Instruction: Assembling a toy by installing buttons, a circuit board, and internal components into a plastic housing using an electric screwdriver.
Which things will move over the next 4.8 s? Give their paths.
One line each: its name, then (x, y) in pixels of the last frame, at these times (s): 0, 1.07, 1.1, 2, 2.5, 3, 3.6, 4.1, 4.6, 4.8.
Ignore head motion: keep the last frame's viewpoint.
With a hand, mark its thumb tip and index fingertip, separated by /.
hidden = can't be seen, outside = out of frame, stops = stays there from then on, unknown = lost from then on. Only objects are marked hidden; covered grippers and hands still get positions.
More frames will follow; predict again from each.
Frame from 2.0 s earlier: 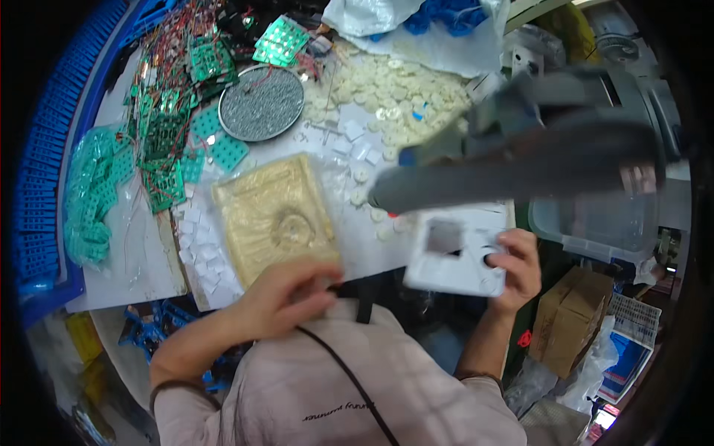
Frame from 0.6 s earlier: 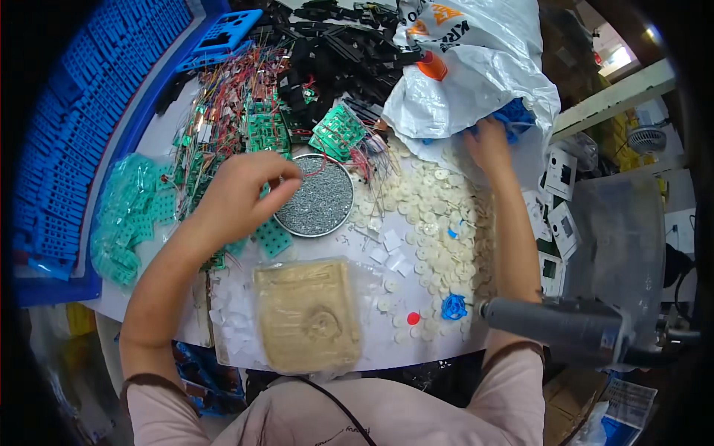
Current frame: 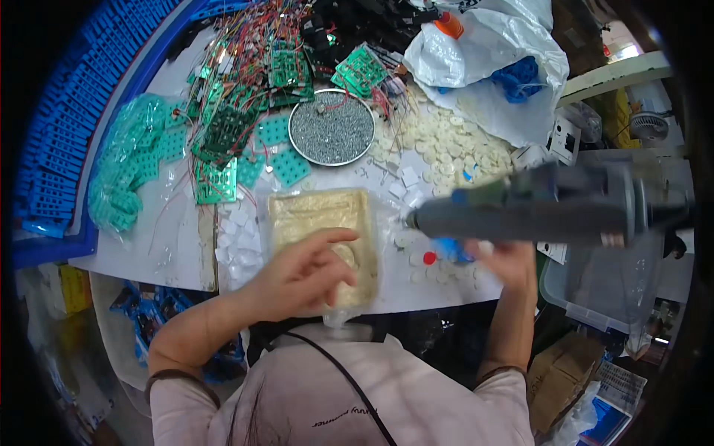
gray electric screwdriver: (524, 214) (524, 214) (524, 214) (406, 85) (566, 190) (566, 190) (513, 130) (490, 214) (497, 236) (485, 247)
blue three-spoke knob: (448, 248) (341, 252) (341, 252) (344, 256) (338, 259) stops
left hand: (342, 268)/(354, 251) (313, 303)/(325, 272) (314, 302)/(326, 271) (336, 314)/(342, 274) (318, 314)/(326, 292) (308, 318)/(314, 300) stops
right hand: (466, 249)/(466, 237) (348, 264)/(349, 253) (352, 272)/(352, 259) (388, 95)/(396, 74) (428, 216)/(426, 193) (428, 228)/(425, 221) (487, 190)/(502, 111) (422, 212)/(431, 189) (437, 232)/(444, 213) (417, 247)/(425, 221)

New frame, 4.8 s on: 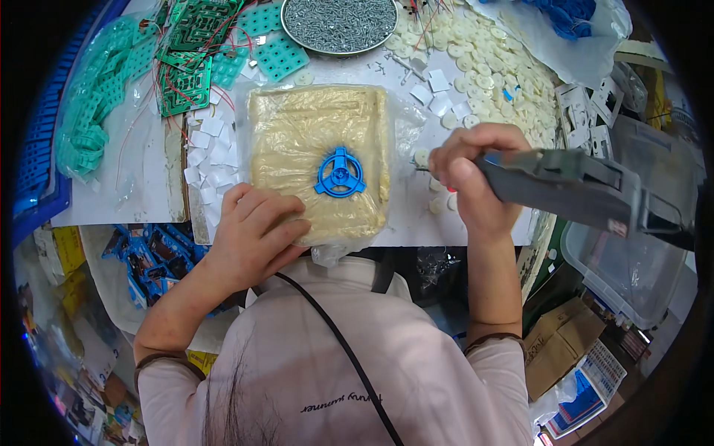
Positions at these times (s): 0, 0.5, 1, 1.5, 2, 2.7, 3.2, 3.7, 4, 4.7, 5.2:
gray electric screwdriver: (547, 185) (593, 175) (626, 98) (642, 138) stops
white toy faceplate: hidden hidden hidden hidden hidden hidden hidden hidden hidden (551, 267) (236, 166)
left hand: (295, 249)/(303, 226) (381, 172)/(397, 133) (367, 30)/(359, 20) (323, 218)/(331, 186) (327, 238)/(334, 196) (324, 232)/(334, 199) (321, 232)/(334, 207) unknown
right hand: (451, 167)/(464, 134) (508, 155)/(519, 98) (588, 56)/(587, 17) (608, 252)/(648, 249) (528, 67)/(530, 56) (507, 23)/(519, 4) (581, 113)/(595, 99) (611, 154)/(621, 148) (599, 227)/(607, 216) (591, 258)/(585, 247) (362, 235)/(332, 234)

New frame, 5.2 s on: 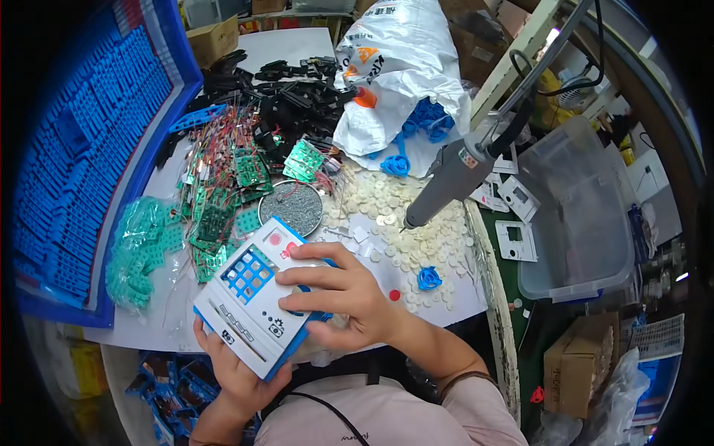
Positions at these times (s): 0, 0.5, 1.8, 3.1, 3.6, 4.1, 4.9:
white toy faceplate: (257, 295) (239, 325) (272, 315) (254, 298) (265, 305) (275, 316) (270, 311)
blue plastic housing panel: (273, 303) (231, 344) (264, 287) (250, 282) (260, 291) (264, 301) (262, 300)
left hand: (286, 358)/(271, 330) (153, 310)/(179, 273) (237, 321)/(206, 281) (211, 307)/(228, 294) (222, 312)/(232, 292) (216, 290)/(235, 295) (219, 295)/(244, 295)
right hand: (311, 314)/(292, 306) (281, 317)/(274, 308) (308, 284)/(289, 284) (291, 328)/(279, 283) (307, 307)/(295, 295) (315, 311)/(304, 301) (311, 317)/(299, 297)

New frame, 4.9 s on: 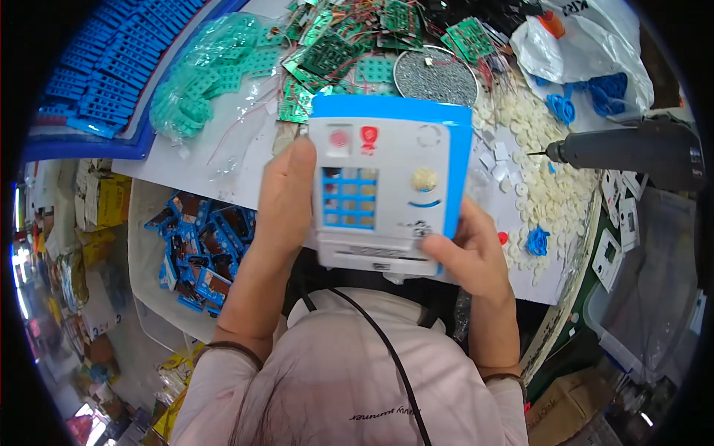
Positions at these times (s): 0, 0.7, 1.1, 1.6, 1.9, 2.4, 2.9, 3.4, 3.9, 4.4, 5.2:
white toy faceplate: (379, 195) (359, 166) (350, 170) (351, 162) (423, 176) (419, 164) (410, 160) stops
blue plastic housing panel: (390, 178) (369, 148) (365, 146) (365, 145) (380, 231) (415, 202) (405, 198) stops
small white plastic gear: hidden hidden hidden hidden hidden hidden hidden (504, 185) (416, 256) (422, 212) (419, 211)
left hand: (314, 144)/(346, 157) (280, 122)/(317, 119) (264, 129)/(307, 123) (261, 120)/(303, 111) (300, 142)/(349, 151) (377, 210)/(362, 152) (388, 240)/(400, 192) (392, 258)/(410, 223) (408, 257)/(400, 267) (397, 225)/(411, 211) (398, 228)/(417, 215)
right hand: (431, 228)/(422, 192) (413, 230)/(411, 196) (406, 224)/(410, 207) (413, 238)/(413, 196) (475, 209)/(470, 180) (431, 241)/(450, 193) (421, 233)/(438, 187) (504, 191)/(510, 187) (433, 262)/(437, 248) (428, 210)/(439, 217) (578, 205)/(587, 206)

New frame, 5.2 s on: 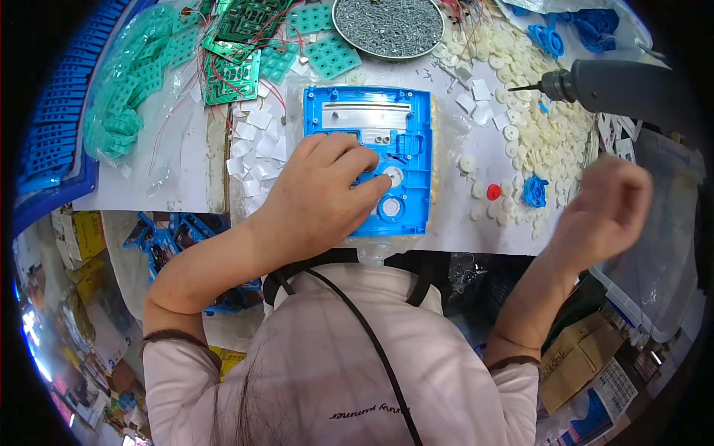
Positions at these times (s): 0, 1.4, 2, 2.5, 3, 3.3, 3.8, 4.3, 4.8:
gray electric screwdriver: (625, 89) (579, 86) (519, 72) (608, 198) (539, 200) (529, 199) (641, 142) (651, 138) (657, 121)
green rubber button pad: hidden hidden hidden hidden hidden hidden hidden (164, 71) (144, 61)
left hand: (369, 201)/(389, 183) (385, 93)/(377, 88) (358, 167)/(360, 145) (362, 200)/(381, 179) (377, 207)/(382, 192) (379, 208)/(386, 193) (153, 100)/(154, 86) (157, 85)/(159, 64) (141, 87)/(133, 69)
right hand: (593, 164)/(604, 166) (510, 93)/(516, 56) (426, 140)/(443, 77) (513, 173)/(529, 125) (416, 180)/(448, 159) (410, 184)/(444, 160) (610, 121)/(612, 81) (608, 113)/(611, 76) unknown

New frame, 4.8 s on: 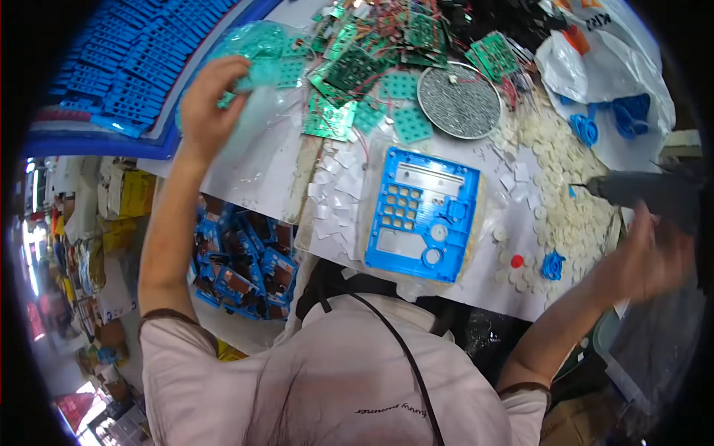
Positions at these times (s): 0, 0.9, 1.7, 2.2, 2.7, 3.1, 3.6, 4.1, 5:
gray electric screwdriver: (647, 194) (611, 191) stops
green rubber button pad: (254, 76) (428, 202) (401, 210) (395, 194) (395, 199) (395, 204) (394, 209) stops
green and brown wired circuit board: (493, 56) (493, 56) (493, 56) (493, 56) (493, 56) (493, 56) (492, 55) outside (361, 112)
left hand: (248, 97)/(248, 80) (340, 219)/(345, 193) (367, 229)/(378, 220) (370, 241)/(382, 227) (355, 220)/(366, 205) (394, 63)/(394, 55) (487, 42)/(477, 32) outside (289, 141)/(273, 104)
right hand: (649, 210)/(679, 214) (429, 210)/(431, 192) (404, 204)/(402, 185) (384, 281)/(394, 210) (379, 281)/(395, 203) (375, 277)/(395, 204) (380, 269)/(398, 208) (387, 243)/(401, 200) (380, 98)/(368, 93)

